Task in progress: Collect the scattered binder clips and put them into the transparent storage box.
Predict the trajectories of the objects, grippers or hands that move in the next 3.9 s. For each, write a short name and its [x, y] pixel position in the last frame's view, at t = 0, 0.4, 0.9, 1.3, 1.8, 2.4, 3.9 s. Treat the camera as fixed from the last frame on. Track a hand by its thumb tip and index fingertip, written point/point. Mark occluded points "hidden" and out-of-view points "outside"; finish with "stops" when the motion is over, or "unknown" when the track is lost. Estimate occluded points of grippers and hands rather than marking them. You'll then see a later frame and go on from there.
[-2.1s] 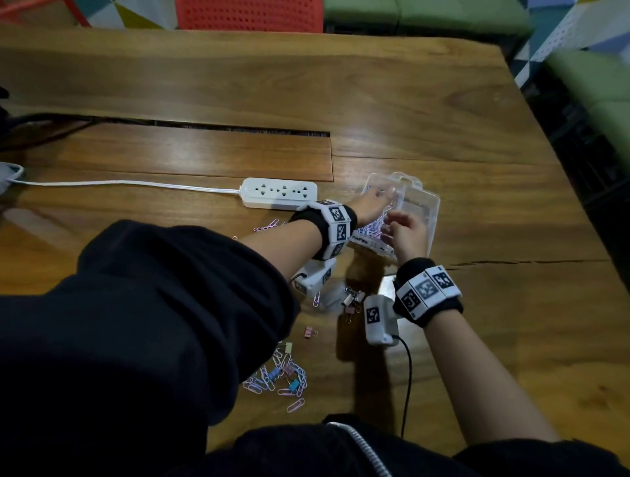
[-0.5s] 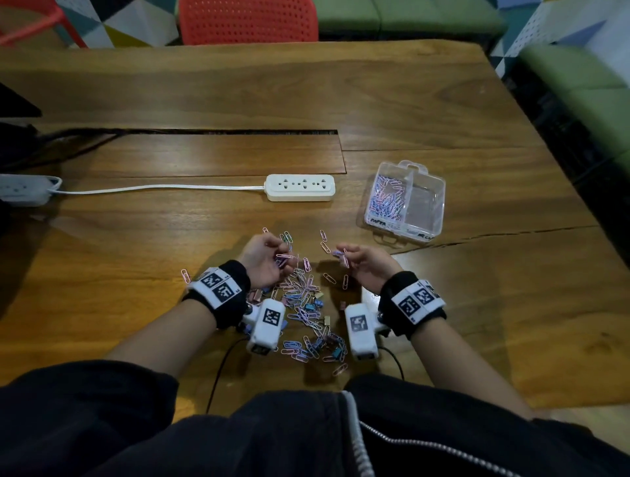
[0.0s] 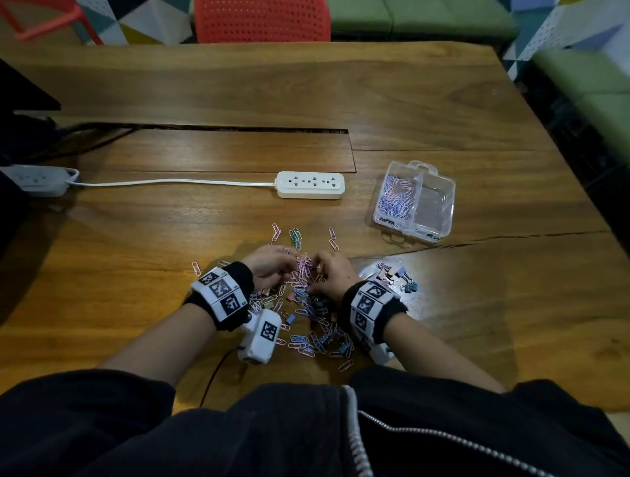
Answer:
bunch of colored paper clips: hidden hidden hidden [296, 269] [304, 264] [315, 259] [315, 269]
left hand: [297, 267]/[300, 258] [310, 288]/[297, 258] [316, 272]/[309, 280] [306, 246]/[307, 260] [332, 277]/[320, 267] [319, 247]/[320, 249] [325, 266]/[320, 259]
right hand: [307, 288]/[313, 268] [327, 269]/[330, 274] [363, 246]/[359, 257] [337, 282]/[346, 275] [357, 269]/[365, 270] [358, 261]/[365, 271] [340, 280]/[339, 271]

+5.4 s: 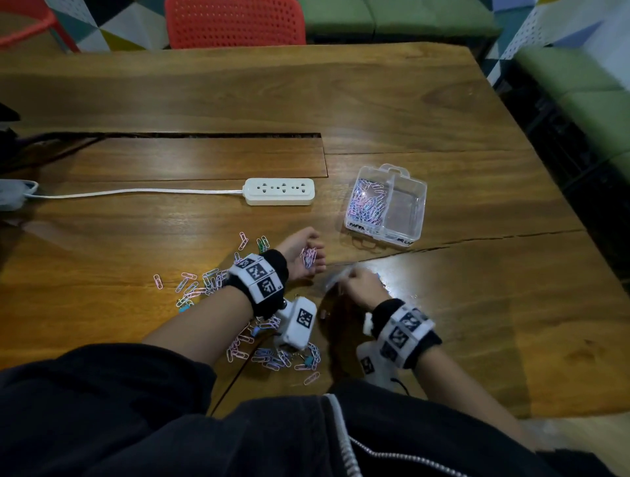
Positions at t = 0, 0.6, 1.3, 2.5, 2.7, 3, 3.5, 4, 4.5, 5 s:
bunch of colored paper clips: [309, 257] [368, 196] hidden hidden hidden hidden hidden hidden hidden hidden
left hand: [321, 235]/[325, 245] [367, 162]/[371, 177] [366, 270]/[360, 263] [359, 279]/[358, 273] [341, 258]/[345, 261] [268, 256]/[272, 261] [269, 307]/[266, 289] [278, 316]/[277, 296] [269, 285]/[272, 282] [275, 334]/[275, 318]
right hand: [344, 278]/[340, 289] [380, 175]/[373, 180] [375, 281]/[378, 275] [370, 298]/[378, 278] [362, 286]/[366, 276] [298, 323]/[293, 303] [281, 324]/[280, 309] [284, 336]/[286, 308] [282, 326]/[282, 304] [309, 305]/[298, 305]

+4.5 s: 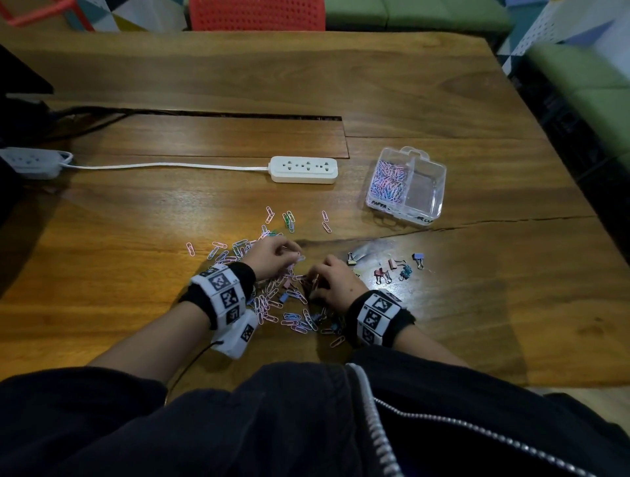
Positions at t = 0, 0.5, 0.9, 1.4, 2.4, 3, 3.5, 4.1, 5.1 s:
left hand: [298, 253]/[300, 251] [303, 300]/[303, 286] [306, 275]/[300, 280] [303, 303]/[310, 298] [301, 301]/[296, 295] [318, 323]/[308, 316] [305, 284]/[309, 293] [335, 320]/[326, 314] [323, 284]/[317, 271]
right hand: [310, 293]/[309, 274] [335, 274]/[326, 273] [318, 317]/[324, 298] [335, 312]/[337, 296] [337, 324]/[335, 318] [364, 307]/[357, 309] [346, 312]/[348, 309] [365, 288]/[363, 294] [340, 279]/[334, 281]

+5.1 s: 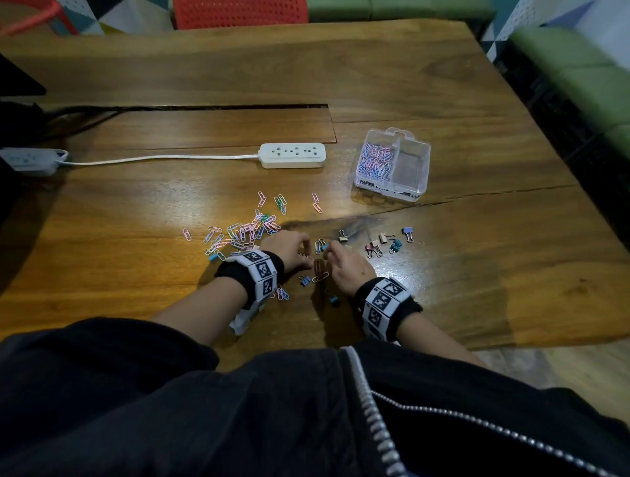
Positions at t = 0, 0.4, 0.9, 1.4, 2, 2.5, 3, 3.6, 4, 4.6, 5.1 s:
bunch of colored paper clips: hidden hidden hidden hidden hidden hidden [301, 241] [295, 246] [291, 249] [278, 237] [266, 226]
small bunch of paper clips: hidden hidden hidden hidden hidden hidden hidden hidden [342, 243] [332, 234] [324, 227]
left hand: [315, 260]/[310, 248] [314, 244]/[302, 252] [315, 245]/[303, 246] [309, 246]/[306, 252] [326, 237]/[318, 238] [325, 243]/[314, 237] [306, 227]/[310, 229] [329, 261]/[319, 256] [304, 237]/[302, 235] [300, 255]/[290, 246] [273, 221]/[276, 221]
right hand: [331, 253]/[326, 256] [320, 270]/[319, 259] [322, 268]/[323, 258] [333, 264]/[329, 261] [366, 238]/[357, 240] [337, 260]/[340, 254] [327, 261]/[332, 251] [333, 262]/[337, 254] [345, 237]/[339, 232] [316, 265]/[321, 262] [324, 222]/[316, 219]

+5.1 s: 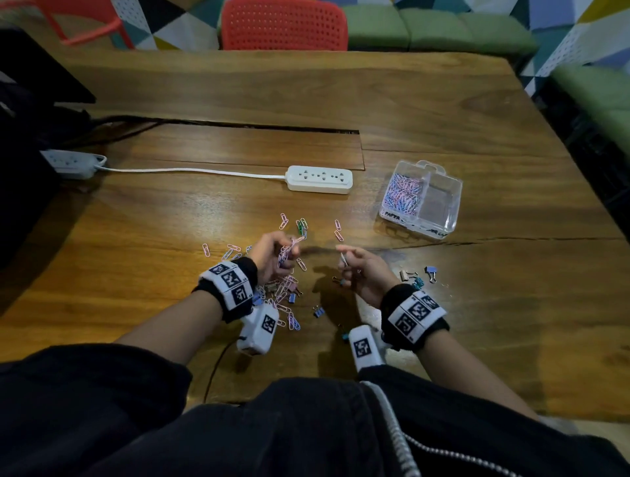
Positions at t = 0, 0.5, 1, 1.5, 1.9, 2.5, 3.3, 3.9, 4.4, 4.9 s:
bunch of colored paper clips: [285, 253] [281, 258] [277, 263] [272, 268] hidden hidden hidden [403, 185] hidden hidden
small bunch of paper clips: [345, 260] [343, 265] [341, 271] [339, 276] hidden hidden hidden [427, 182] hidden hidden
left hand: [293, 248]/[296, 249] [276, 260]/[289, 260] [294, 277]/[286, 275] [279, 260]/[276, 260] [299, 253]/[300, 267] [299, 326]/[297, 311] [346, 231]/[340, 244] [408, 157]/[406, 177] [408, 176]/[408, 179] [313, 207]/[318, 202]
right hand: [344, 254]/[337, 250] [289, 266]/[295, 258] [321, 264]/[325, 268] [326, 252]/[326, 261] [320, 277]/[315, 278] [311, 288]/[320, 287] [374, 231]/[378, 235] [425, 163]/[417, 167] [420, 198]/[417, 197] [345, 236]/[343, 227]

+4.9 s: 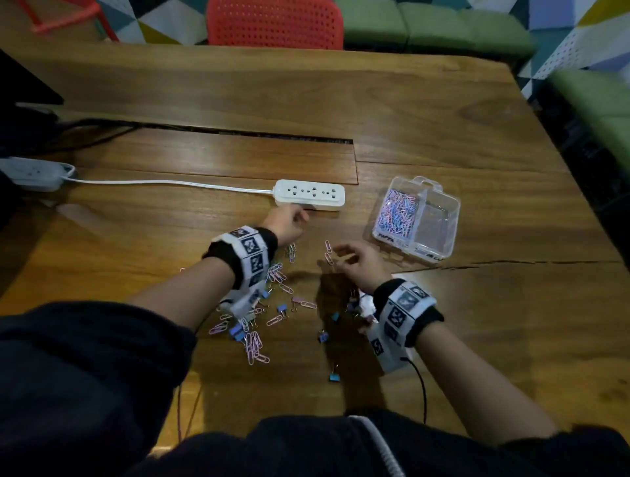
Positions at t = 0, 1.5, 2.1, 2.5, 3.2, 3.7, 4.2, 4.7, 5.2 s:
bunch of colored paper clips: hidden hidden [265, 280] hidden hidden [251, 281] [251, 281] [252, 282] hidden
blue binder clip: [282, 308] [282, 308] [282, 308] [282, 308] [282, 308] [282, 308] [282, 308] [282, 308] [298, 324]
left hand: [302, 228]/[308, 221] [290, 294]/[275, 294] [274, 270]/[273, 270] [245, 262]/[239, 265] [258, 272]/[254, 285] [265, 254]/[261, 267] [277, 280]/[258, 262] [262, 268]/[261, 276] [284, 298]/[276, 297]
right hand: [336, 262]/[334, 251] [319, 270]/[320, 274] [311, 301]/[311, 298] [326, 247]/[325, 261] [301, 277]/[311, 276] [320, 271]/[308, 264] [285, 287]/[290, 289] [306, 275]/[292, 279] [301, 302]/[305, 303]

